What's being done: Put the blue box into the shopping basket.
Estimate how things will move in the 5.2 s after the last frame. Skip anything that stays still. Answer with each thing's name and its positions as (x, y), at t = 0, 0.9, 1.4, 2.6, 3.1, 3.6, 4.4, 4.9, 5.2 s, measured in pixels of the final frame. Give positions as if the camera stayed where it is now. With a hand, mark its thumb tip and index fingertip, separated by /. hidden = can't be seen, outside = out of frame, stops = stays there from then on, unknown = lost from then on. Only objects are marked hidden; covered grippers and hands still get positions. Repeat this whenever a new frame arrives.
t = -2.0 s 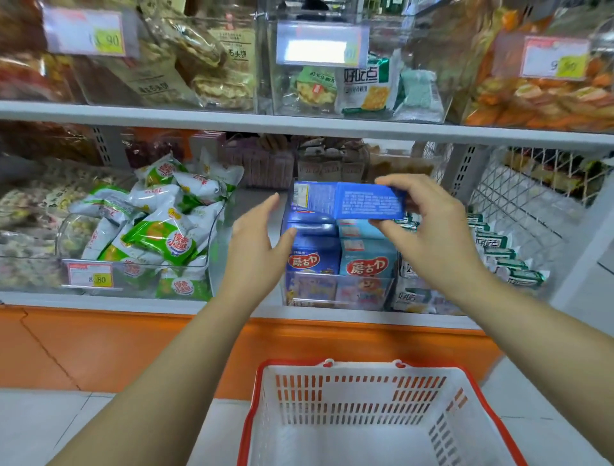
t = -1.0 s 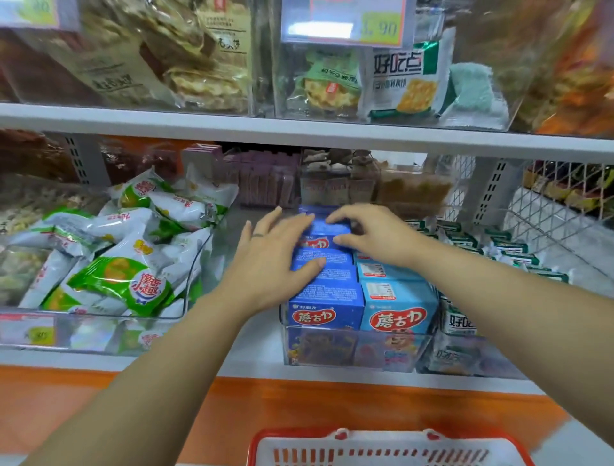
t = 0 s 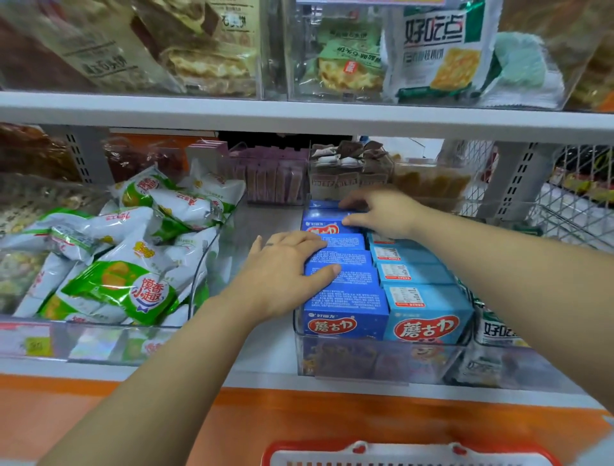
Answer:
blue biscuit box: (331, 222) outside outside outside outside outside outside (524, 402) (393, 200)
left hand: (336, 262)/(326, 236) outside/(574, 379) outside outside outside outside/(486, 445) outside/(428, 403) (397, 374)/(404, 285) (314, 269)/(317, 237)
right hand: (340, 218)/(338, 204) outside outside outside outside outside outside (529, 353)/(533, 257) (408, 222)/(416, 161)

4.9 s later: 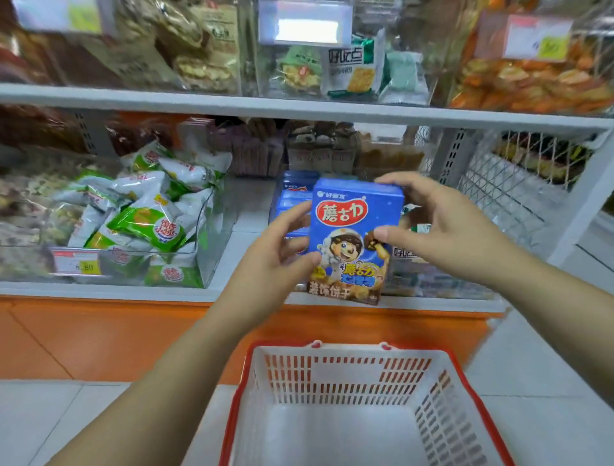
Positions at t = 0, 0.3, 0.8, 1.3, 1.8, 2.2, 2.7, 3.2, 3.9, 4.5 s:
blue biscuit box: (353, 240) (319, 160) (301, 159) (296, 182) (302, 188) stops
blue biscuit box: (298, 183) (298, 183) (298, 183) (298, 183) (298, 183) (301, 171) (319, 190) (358, 281) (347, 305) (338, 297)
left hand: (317, 253)/(316, 202) (280, 212)/(283, 191) (283, 203)/(273, 171) (296, 186)/(292, 169) (301, 195)/(301, 186) (302, 196)/(300, 186) (305, 209)/(298, 165) (346, 309)/(342, 264) (298, 269)/(310, 285) (295, 276)/(302, 284)
right hand: (369, 229)/(373, 184) (335, 177)/(338, 138) (316, 161)/(314, 127) (309, 188)/(303, 173) (309, 182)/(308, 178) (308, 164)/(304, 148) (338, 187)/(328, 162) (374, 301)/(382, 235) (376, 293)/(366, 267) (368, 269)/(348, 274)

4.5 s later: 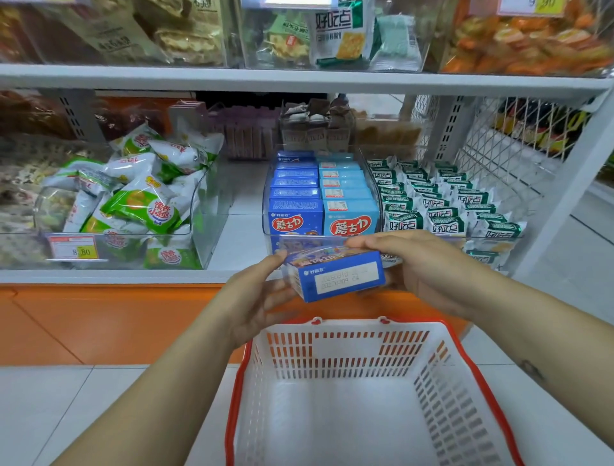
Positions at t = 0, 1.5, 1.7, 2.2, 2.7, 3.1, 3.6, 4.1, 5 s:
blue biscuit box: (334, 269) (352, 276) (356, 266) (354, 217) (328, 154) (302, 133) (293, 149) (296, 159) hidden
blue biscuit box: (296, 156) (296, 156) (296, 156) (296, 156) (296, 156) (296, 156) (294, 154) (293, 153) (304, 139)
left hand: (290, 249)/(298, 258) (324, 291)/(311, 261) (346, 287)/(332, 233) (331, 234)/(336, 195) (268, 164)/(273, 148) (266, 157)/(268, 144) (276, 155)/(269, 131) (289, 166)/(290, 152) (289, 170)/(286, 158)
right hand: (362, 239)/(343, 245) (385, 288)/(367, 244) (359, 291)/(345, 237) (369, 245)/(366, 178) (353, 174)/(339, 140) (316, 140)/(307, 110) (305, 150)/(294, 136) (300, 148)/(296, 140) (316, 142)/(316, 124)

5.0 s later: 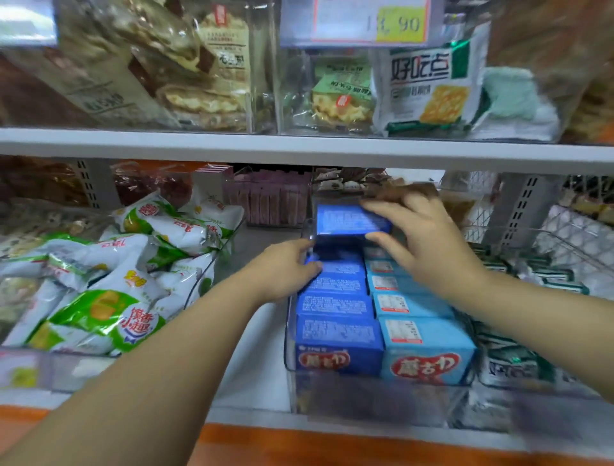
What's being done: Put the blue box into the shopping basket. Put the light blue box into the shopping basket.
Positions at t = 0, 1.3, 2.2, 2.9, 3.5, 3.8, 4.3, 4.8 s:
blue biscuit box: (349, 223) outside outside outside outside outside outside outside
left hand: (325, 260)/(320, 240) outside outside outside outside outside outside (342, 411)/(354, 374)
right hand: (368, 230)/(366, 204) outside outside outside outside outside outside (488, 398)/(463, 356)

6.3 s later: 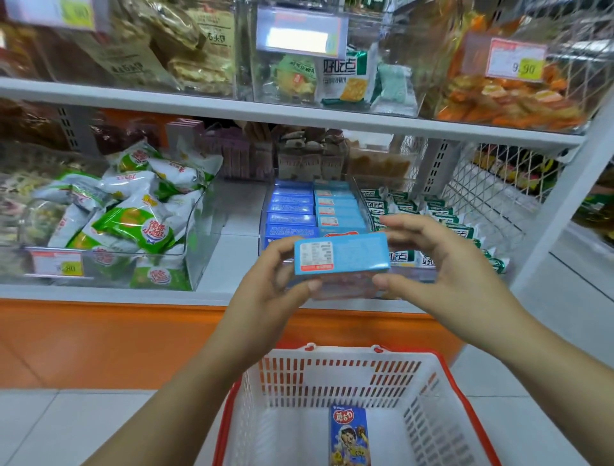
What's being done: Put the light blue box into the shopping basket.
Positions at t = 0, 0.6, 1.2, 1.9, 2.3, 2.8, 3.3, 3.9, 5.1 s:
light blue biscuit box: (342, 261) (336, 292) (352, 276) (329, 271) (331, 259) (373, 213) (349, 247) (342, 259) (342, 259)
light blue biscuit box: (342, 225) (342, 225) (342, 225) (342, 225) (342, 225) (342, 225) (342, 225) (338, 222) (355, 200)
left hand: (322, 284)/(319, 247) (291, 259)/(309, 282) (306, 267)/(302, 251) (298, 265)/(313, 275) (316, 269)/(304, 224) (318, 261)/(311, 218) (308, 270)/(296, 229) (306, 272)/(297, 232) (310, 267)/(293, 221)
right hand: (368, 280)/(379, 218) (374, 286)/(347, 270) (398, 260)/(370, 261) (349, 295)/(358, 242) (361, 311)/(376, 246) (387, 230)/(405, 191) (364, 241)/(361, 218) (343, 221)/(338, 211) (352, 203)/(353, 170)

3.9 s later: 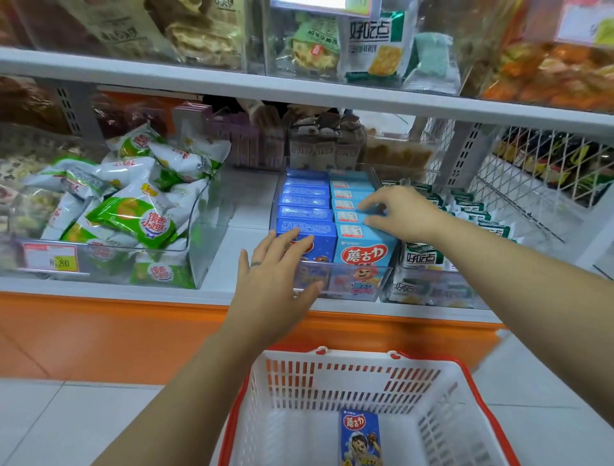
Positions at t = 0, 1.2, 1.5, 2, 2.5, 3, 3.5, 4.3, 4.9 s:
light blue biscuit box: (357, 217) (376, 194) hidden hidden hidden hidden hidden (388, 293) (422, 182)
left hand: (322, 274)/(311, 229) (326, 270)/(308, 216) (376, 274)/(371, 216) (380, 304)/(366, 246) (349, 304)/(343, 258) (306, 253)/(328, 253) (306, 250)/(323, 230) (327, 264)/(315, 231) (309, 266)/(313, 235)
right hand: (362, 216)/(357, 205) (380, 198)/(381, 159) (394, 273)/(385, 220) (412, 324)/(399, 251) (384, 296)/(392, 235) (432, 319)/(426, 211) (393, 290)/(394, 235) (382, 326)/(381, 253) (409, 189)/(406, 148)

